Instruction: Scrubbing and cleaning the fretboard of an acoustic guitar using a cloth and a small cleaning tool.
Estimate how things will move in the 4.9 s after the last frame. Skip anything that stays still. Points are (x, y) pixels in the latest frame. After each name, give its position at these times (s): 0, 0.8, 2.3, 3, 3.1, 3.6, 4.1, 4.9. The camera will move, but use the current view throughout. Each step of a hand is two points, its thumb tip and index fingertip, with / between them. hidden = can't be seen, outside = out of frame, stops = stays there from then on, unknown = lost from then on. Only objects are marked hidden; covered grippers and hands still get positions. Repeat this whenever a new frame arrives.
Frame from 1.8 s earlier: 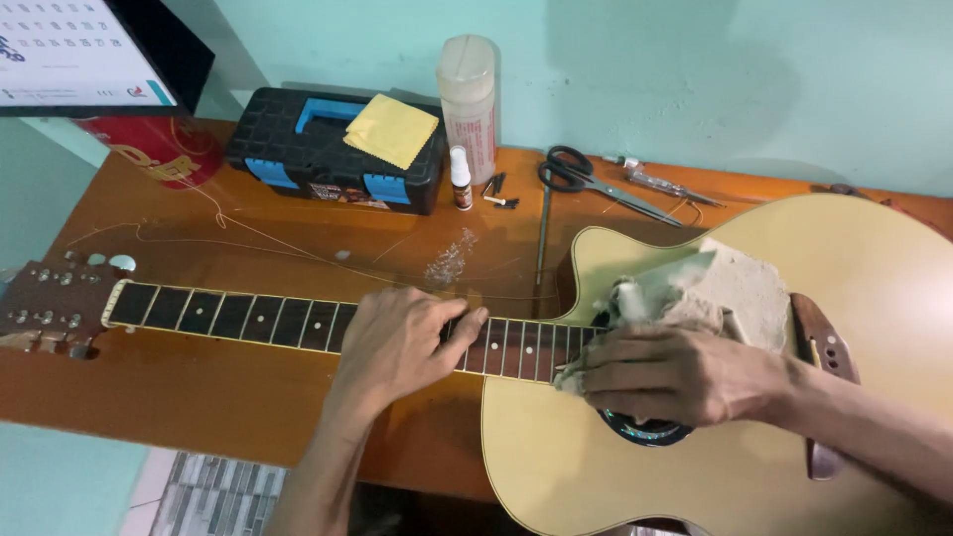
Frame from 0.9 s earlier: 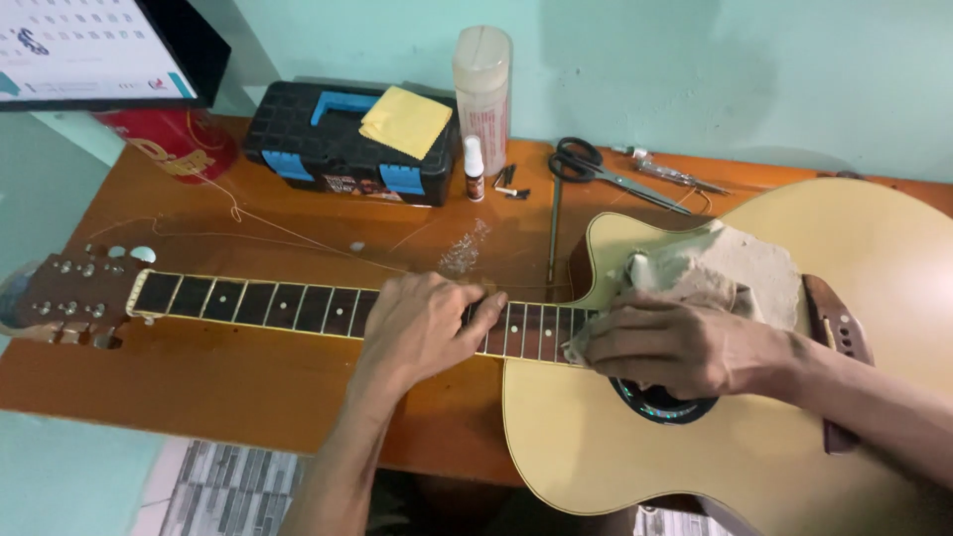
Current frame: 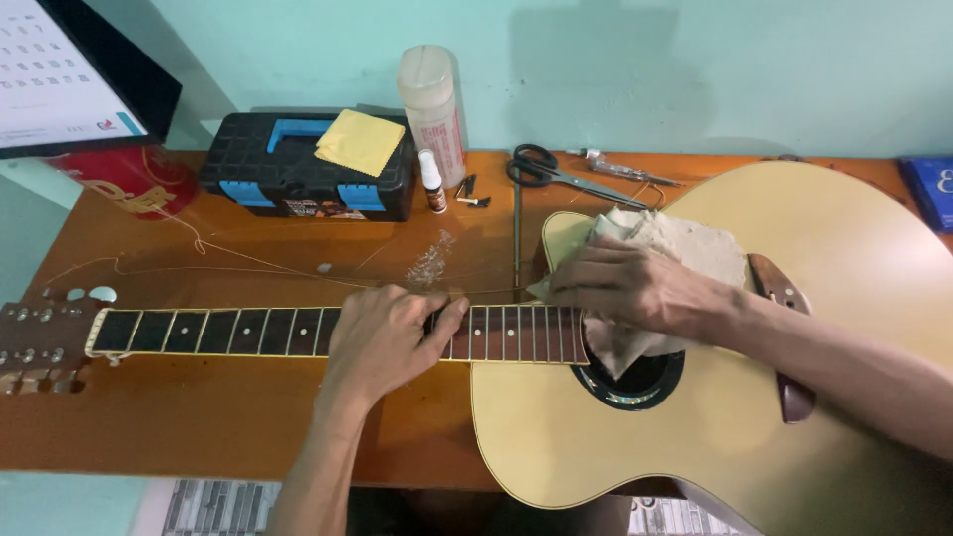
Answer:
beige cleaning cloth: (667, 268) (655, 266) (652, 269) (652, 259) (653, 260) (644, 261) stops
left hand: (464, 310)/(432, 341) (465, 310)/(432, 335) (462, 315)/(439, 336) (463, 311)/(443, 325) (462, 311)/(436, 337) (463, 315)/(443, 330) (463, 310)/(448, 317) (466, 309)/(449, 322)
right hand: (581, 354)/(554, 304) (571, 388)/(548, 380) (569, 328)/(561, 310) (582, 363)/(549, 327) (590, 366)/(544, 346) (570, 339)/(550, 317) (576, 372)/(539, 339) (568, 337)/(551, 316)

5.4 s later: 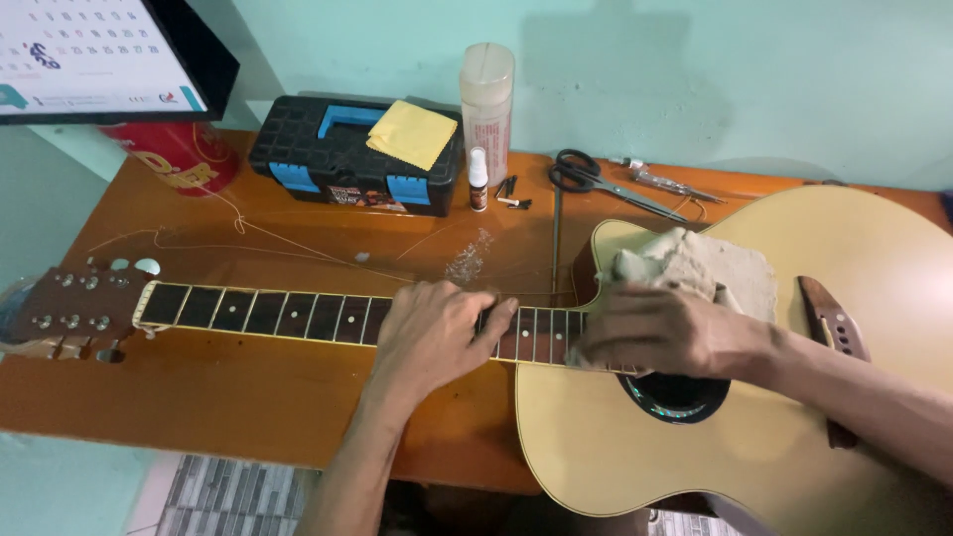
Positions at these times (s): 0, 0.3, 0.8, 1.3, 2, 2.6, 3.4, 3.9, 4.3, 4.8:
right hand: (618, 382)/(577, 366) (629, 375)/(595, 324) (625, 377)/(590, 321) (624, 364)/(590, 317) (610, 401)/(589, 388) (615, 406)/(574, 363) (639, 387)/(590, 332) (613, 413)/(584, 381) (588, 396)/(580, 376) (635, 395)/(597, 339)

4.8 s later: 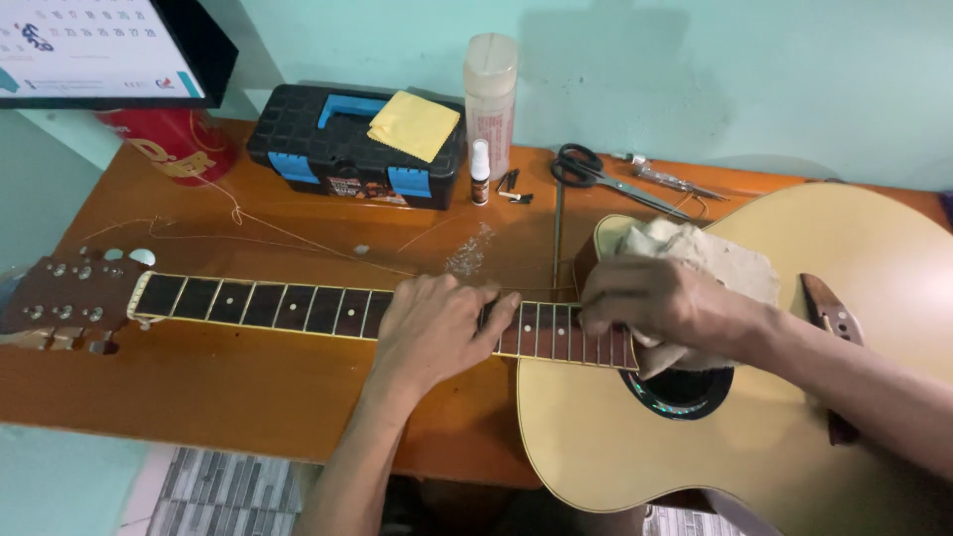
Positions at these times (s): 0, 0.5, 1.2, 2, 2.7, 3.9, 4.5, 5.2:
beige cleaning cloth: (700, 274) (704, 277) (709, 276) (715, 280) (708, 281) (722, 284) (725, 302) (724, 304)
left hand: (515, 306)/(491, 318) (514, 300)/(488, 322) (514, 303)/(486, 327) (512, 305)/(487, 320) (515, 302)/(487, 320) (488, 286)/(450, 327) (488, 285)/(445, 321) (491, 287)/(446, 321)
right hand: (640, 390)/(602, 333) (611, 352)/(610, 314) (641, 380)/(618, 327) (617, 392)/(597, 374) (611, 341)/(617, 309) (619, 375)/(587, 345) (584, 399)/(573, 370) (604, 372)/(583, 357)

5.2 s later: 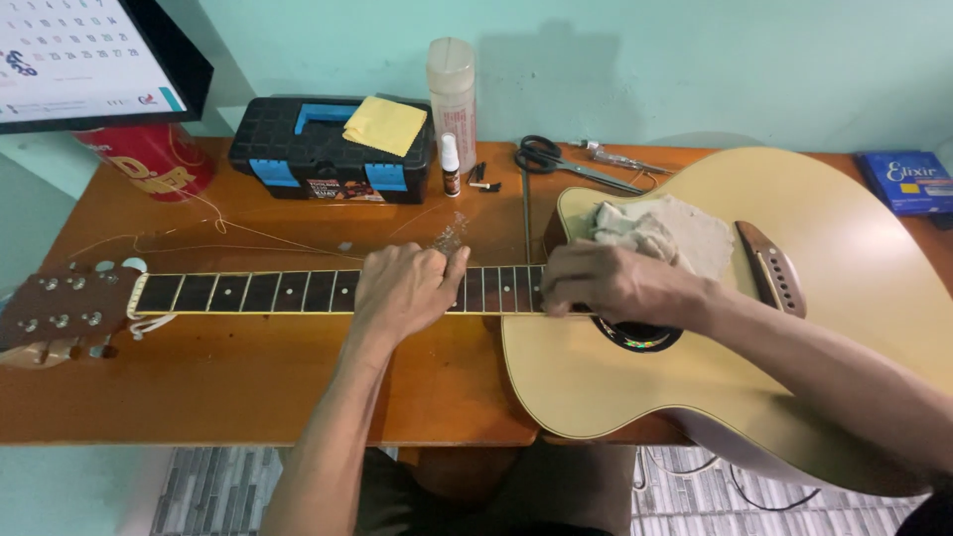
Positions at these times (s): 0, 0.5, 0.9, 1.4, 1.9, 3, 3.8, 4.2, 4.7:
beige cleaning cloth: (667, 241) (664, 244) (664, 240) (662, 239) (660, 237) (661, 243) (655, 250) (659, 250) (648, 250)
right hand: (574, 313)/(557, 309) (572, 325)/(560, 309) (553, 333)/(554, 324) (571, 318)/(558, 305) (578, 297)/(557, 283) (560, 309)/(554, 302) (559, 270)/(559, 281) (562, 306)/(564, 315) (556, 332)/(541, 308)

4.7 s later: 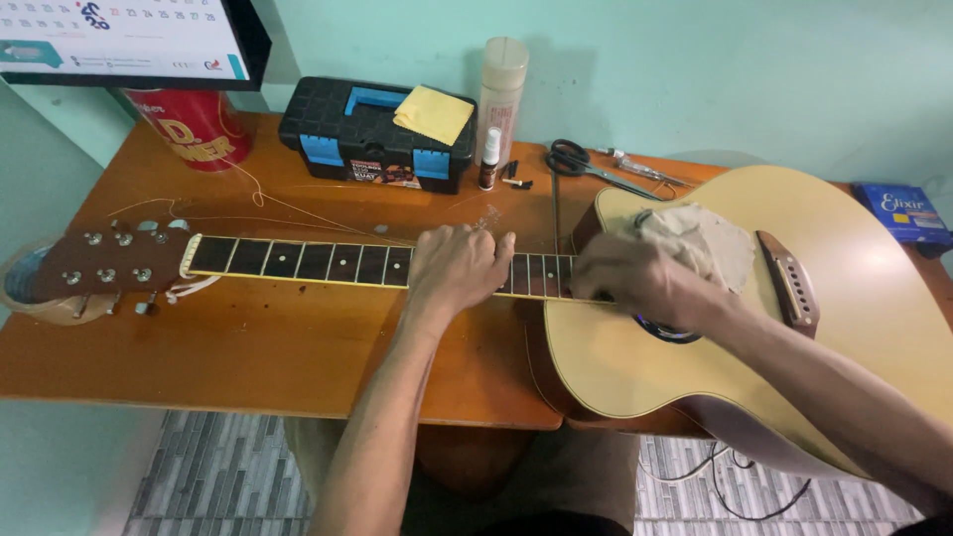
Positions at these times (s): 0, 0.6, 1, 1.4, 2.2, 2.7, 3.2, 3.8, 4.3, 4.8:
right hand: (606, 317)/(583, 298) (588, 291)/(582, 292) (577, 277)/(579, 274) (572, 257)/(576, 254) (583, 286)/(587, 284) (583, 289)/(585, 289) (575, 295)/(582, 289) (589, 292)/(582, 288) (577, 296)/(580, 292) (604, 306)/(590, 324)

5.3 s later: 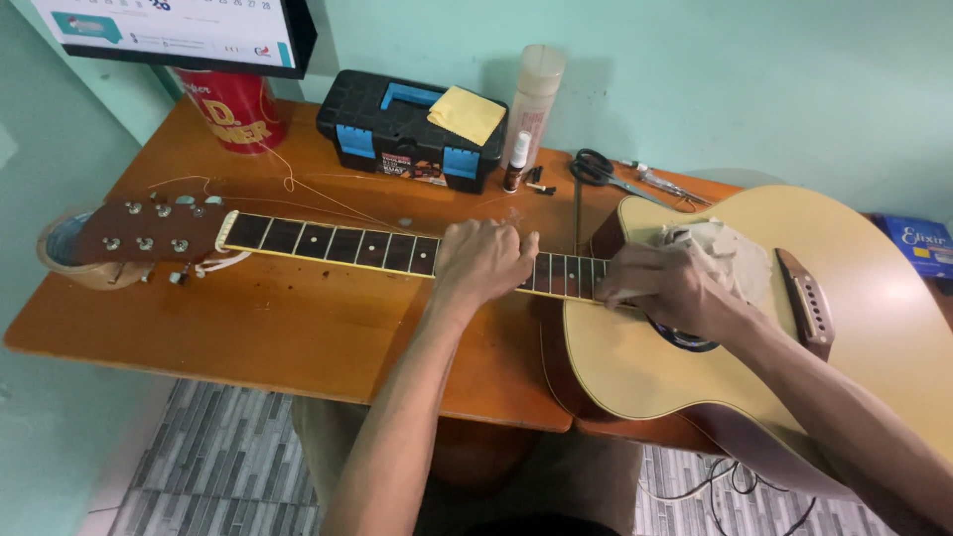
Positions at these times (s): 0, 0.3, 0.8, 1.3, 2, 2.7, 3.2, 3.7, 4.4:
beige cleaning cloth: (715, 262) (713, 266) (711, 271) (711, 271) (692, 282) (689, 339) (698, 333) (687, 297) (660, 274)
right hand: (603, 303)/(604, 302) (622, 276)/(604, 295) (614, 272)/(606, 286) (604, 273)/(599, 278) (639, 327)/(644, 324) (622, 278)/(646, 271) (700, 294)/(707, 283) (661, 248)/(700, 260) (611, 263)/(592, 253)

